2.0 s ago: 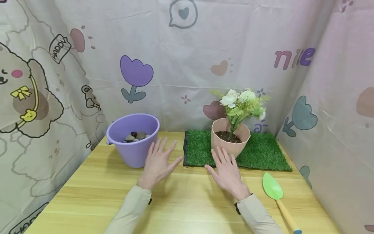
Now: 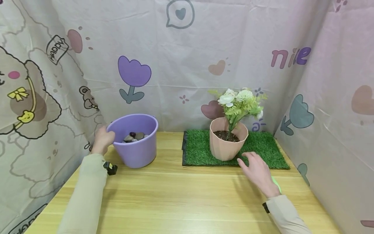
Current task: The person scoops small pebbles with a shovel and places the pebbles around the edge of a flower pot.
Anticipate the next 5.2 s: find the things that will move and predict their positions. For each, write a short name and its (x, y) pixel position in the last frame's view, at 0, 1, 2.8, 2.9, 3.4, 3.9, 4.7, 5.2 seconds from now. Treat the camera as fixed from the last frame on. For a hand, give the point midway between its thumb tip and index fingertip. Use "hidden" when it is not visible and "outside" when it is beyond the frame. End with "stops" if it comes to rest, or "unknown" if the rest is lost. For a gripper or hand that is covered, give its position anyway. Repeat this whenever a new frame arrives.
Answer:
purple plastic bucket: (134, 142) (136, 144) (167, 166) (169, 166) (181, 169) (188, 170) stops
green shovel with yellow handle: (278, 187) (278, 187) (269, 191) (267, 190) (258, 180) (254, 169) (231, 153) (212, 155)
small dark red pebble: (133, 135) (136, 136) (169, 153) (171, 154) (182, 156) (190, 158) stops
gray-beige pebble: hidden (132, 140) (163, 157) (165, 157) (176, 160) (184, 160) stops
large brown pebble: (140, 136) (143, 138) (174, 159) (176, 160) (187, 163) (195, 165) stops
left hand: (104, 132) (106, 133) (139, 147) (141, 148) (153, 150) (163, 150) stops
right hand: (239, 158) (250, 172) (279, 207) (277, 205) (267, 189) (262, 176) (238, 161) (218, 160)

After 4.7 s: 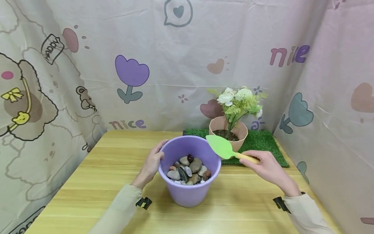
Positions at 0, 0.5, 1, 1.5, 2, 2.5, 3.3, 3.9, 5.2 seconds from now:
green shovel with yellow handle: (233, 153) (214, 154) (207, 156) (207, 161) (205, 160) (206, 157) (205, 152) (205, 150) (211, 150)
small dark red pebble: (191, 159) (191, 159) (192, 158) (192, 158) (194, 155) (196, 154) (187, 145) (186, 143) (198, 145)
right hand: (238, 160) (218, 160) (212, 161) (210, 164) (209, 162) (207, 157) (208, 156) (209, 153) (216, 155)

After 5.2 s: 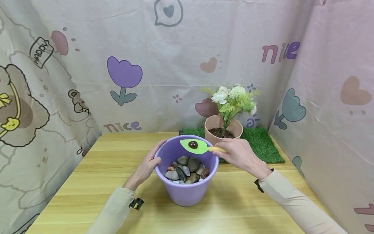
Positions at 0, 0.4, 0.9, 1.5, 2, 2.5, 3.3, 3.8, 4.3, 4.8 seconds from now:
green shovel with yellow handle: (206, 149) (209, 148) (213, 145) (224, 132) (230, 131) (229, 131) (226, 130) (220, 129) (213, 136) (201, 152)
small dark red pebble: (193, 144) (195, 144) (199, 140) (212, 127) (218, 129) (213, 127) hidden hidden hidden hidden
right hand: (211, 153) (214, 153) (217, 149) (229, 138) (234, 134) (232, 135) (230, 134) (223, 134) (216, 141) (206, 155)

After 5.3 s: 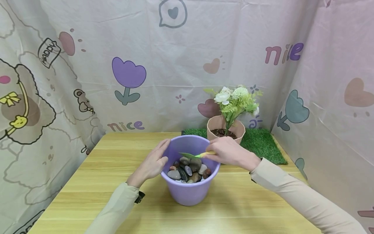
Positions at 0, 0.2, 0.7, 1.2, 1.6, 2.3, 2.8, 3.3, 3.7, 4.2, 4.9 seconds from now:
green shovel with yellow handle: (200, 156) (200, 159) (199, 161) (196, 164) (192, 160) (197, 157) (201, 152) (201, 151) stops
gray-beige pebble: (185, 161) (185, 161) (185, 161) (186, 159) (186, 157) (188, 155) (186, 149) (186, 146) stops
right hand: (204, 159) (202, 161) (200, 162) (200, 164) (196, 160) (202, 159) (205, 155) (205, 154) stops

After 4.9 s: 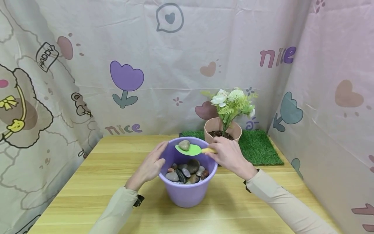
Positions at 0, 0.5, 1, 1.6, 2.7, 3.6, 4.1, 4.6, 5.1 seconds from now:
green shovel with yellow handle: (200, 151) (202, 151) (202, 151) (202, 153) (223, 140) (230, 134) (227, 134) (228, 131) (228, 131)
gray-beige pebble: (184, 145) (186, 146) (188, 147) (185, 146) (206, 132) (217, 129) (214, 130) (215, 133) (215, 133)
right hand: (204, 154) (205, 154) (206, 154) (206, 156) (228, 144) (233, 138) (229, 137) (231, 134) (232, 134)

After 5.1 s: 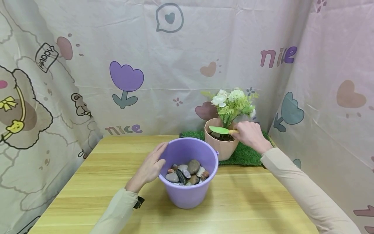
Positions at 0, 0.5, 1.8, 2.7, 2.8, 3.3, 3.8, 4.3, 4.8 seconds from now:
green shovel with yellow handle: (228, 132) (226, 129) (207, 148) (209, 165) (209, 166) (206, 165) (200, 159) (196, 157) (200, 151)
large brown pebble: (193, 166) (193, 166) (193, 166) (193, 166) (193, 166) (193, 166) (182, 161) (181, 158) (182, 149)
right hand: (232, 135) (229, 133) (209, 152) (213, 164) (213, 165) (209, 163) (202, 160) (197, 159) (202, 153)

